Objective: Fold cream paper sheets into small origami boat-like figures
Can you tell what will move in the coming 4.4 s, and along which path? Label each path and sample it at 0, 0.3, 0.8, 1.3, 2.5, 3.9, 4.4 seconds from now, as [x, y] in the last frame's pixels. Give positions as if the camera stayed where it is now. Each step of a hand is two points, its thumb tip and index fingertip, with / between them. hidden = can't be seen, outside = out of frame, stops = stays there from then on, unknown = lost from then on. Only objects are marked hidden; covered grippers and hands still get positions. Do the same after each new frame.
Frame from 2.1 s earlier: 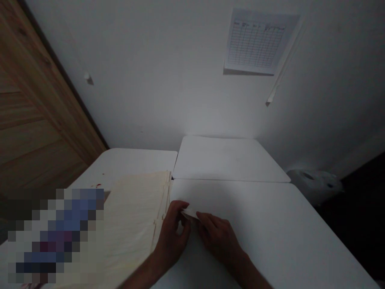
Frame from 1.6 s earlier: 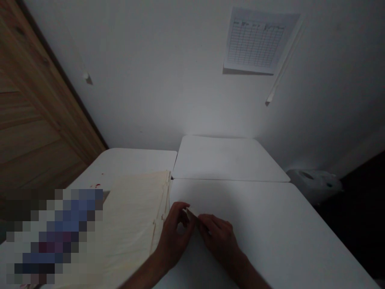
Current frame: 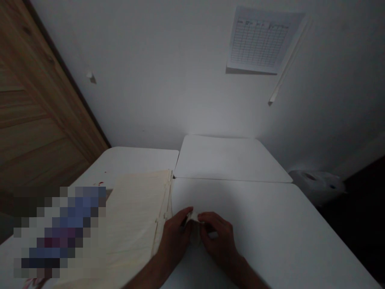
left hand: [188, 222]/[193, 209] [188, 223]/[192, 208] [188, 223]/[198, 214] [187, 229]/[199, 222] [188, 227]/[202, 223] [195, 229]/[198, 215] [191, 232]/[200, 220]
right hand: [204, 227]/[198, 221] [205, 226]/[199, 221] [208, 224]/[201, 221] [208, 224]/[202, 227] [210, 214]/[204, 214] [204, 220]/[202, 214] [201, 223]/[199, 218]

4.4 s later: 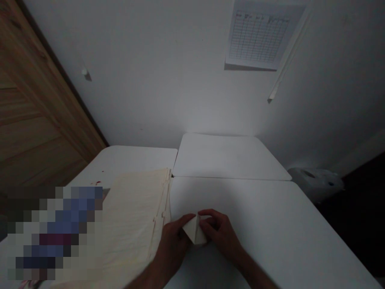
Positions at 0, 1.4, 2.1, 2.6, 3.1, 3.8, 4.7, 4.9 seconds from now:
left hand: [189, 231]/[198, 218] [180, 238]/[197, 221] [177, 253]/[199, 242] [198, 247]/[203, 245] [197, 255]/[202, 238] [200, 259]/[205, 257] [190, 247]/[200, 244] [192, 245]/[202, 241]
right hand: [200, 222]/[197, 217] [204, 231]/[198, 232] [213, 241]/[202, 236] [208, 242]/[204, 241] [209, 243]/[206, 246] [209, 240]/[203, 240] [204, 236]/[206, 240] [203, 232]/[202, 235]

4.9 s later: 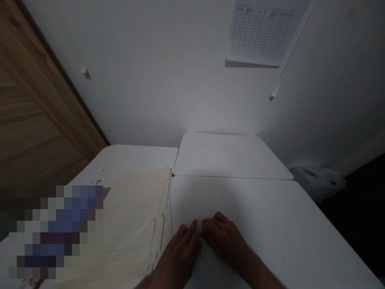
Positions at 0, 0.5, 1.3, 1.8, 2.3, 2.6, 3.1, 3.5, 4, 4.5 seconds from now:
folded cream origami paper: [200, 230] [198, 238] [196, 238] [202, 240] [204, 238] [201, 232] [202, 221] [200, 219] stops
left hand: [193, 244]/[202, 240] [185, 252]/[203, 232] [177, 264]/[193, 248] [187, 237]/[201, 223] [196, 235]/[200, 222] [194, 232]/[195, 218] [194, 216]/[193, 210] [194, 223]/[199, 222] [195, 229]/[202, 228] [190, 226]/[191, 215]
right hand: [204, 232]/[203, 234] [205, 234]/[195, 227] [205, 232]/[200, 221] [207, 231]/[207, 233] [215, 239]/[213, 238] [209, 233]/[207, 221] [210, 216]/[208, 215] [207, 219]/[203, 215] [209, 224]/[201, 223] [212, 220]/[208, 221]

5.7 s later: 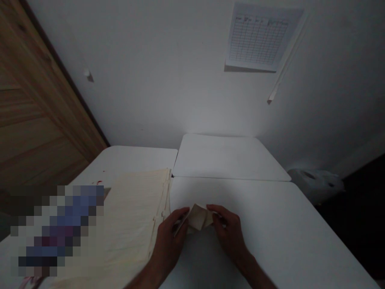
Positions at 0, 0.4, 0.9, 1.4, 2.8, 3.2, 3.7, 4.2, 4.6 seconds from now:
folded cream origami paper: [199, 218] [200, 223] [201, 224] [202, 227] [202, 222] [204, 223] [201, 224] [201, 222] [201, 228]
left hand: [188, 220]/[190, 211] [189, 222]/[193, 214] [188, 226]/[196, 213] [191, 226]/[198, 218] [190, 227]/[195, 215] [190, 228]/[195, 215] [184, 226]/[193, 214] [185, 224]/[192, 213] [182, 227]/[195, 218]
right hand: [215, 215]/[208, 209] [211, 217]/[206, 211] [213, 215]/[206, 212] [211, 217]/[204, 214] [213, 215]/[208, 212] [214, 214]/[210, 211] [213, 218]/[207, 216] [217, 224]/[207, 211] [212, 223]/[206, 217]

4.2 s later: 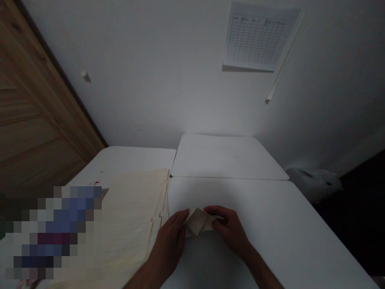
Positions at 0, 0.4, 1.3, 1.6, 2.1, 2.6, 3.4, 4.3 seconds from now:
folded cream origami paper: [199, 222] [199, 228] [200, 229] [201, 229] [201, 230] [201, 231] [201, 229] [203, 225]
left hand: [184, 224]/[190, 213] [180, 227]/[194, 218] [183, 235]/[197, 227] [181, 237]/[198, 228] [182, 229]/[193, 226] [182, 229]/[192, 225] [184, 228]/[192, 228] [180, 229]/[191, 221]
right hand: [215, 224]/[206, 211] [211, 222]/[204, 217] [209, 224]/[203, 225] [211, 224]/[205, 226] [217, 227]/[206, 221] [215, 228]/[209, 222] [215, 224]/[212, 225] [216, 219]/[210, 211]

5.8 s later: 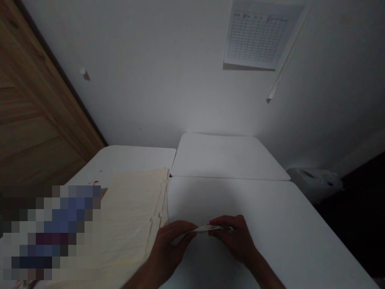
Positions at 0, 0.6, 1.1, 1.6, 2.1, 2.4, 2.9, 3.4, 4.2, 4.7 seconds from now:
folded cream origami paper: [203, 230] [204, 234] [204, 235] [203, 236] [203, 238] [203, 235] stops
left hand: [195, 234]/[198, 230] [196, 238]/[201, 235] [196, 239]/[201, 234] [198, 239]/[199, 240] [199, 242]/[200, 242] [198, 239]/[198, 244] [198, 238]/[198, 244] [196, 237]/[200, 234] [198, 240]/[201, 238] [201, 237]/[205, 237]
right hand: [209, 232]/[210, 226] [206, 237]/[204, 233] [204, 241]/[203, 233] [207, 239]/[206, 234] [204, 243]/[203, 236] [205, 238]/[205, 234] [210, 234]/[208, 237] [206, 236]/[201, 232] [205, 241]/[198, 237] [205, 240]/[201, 233]

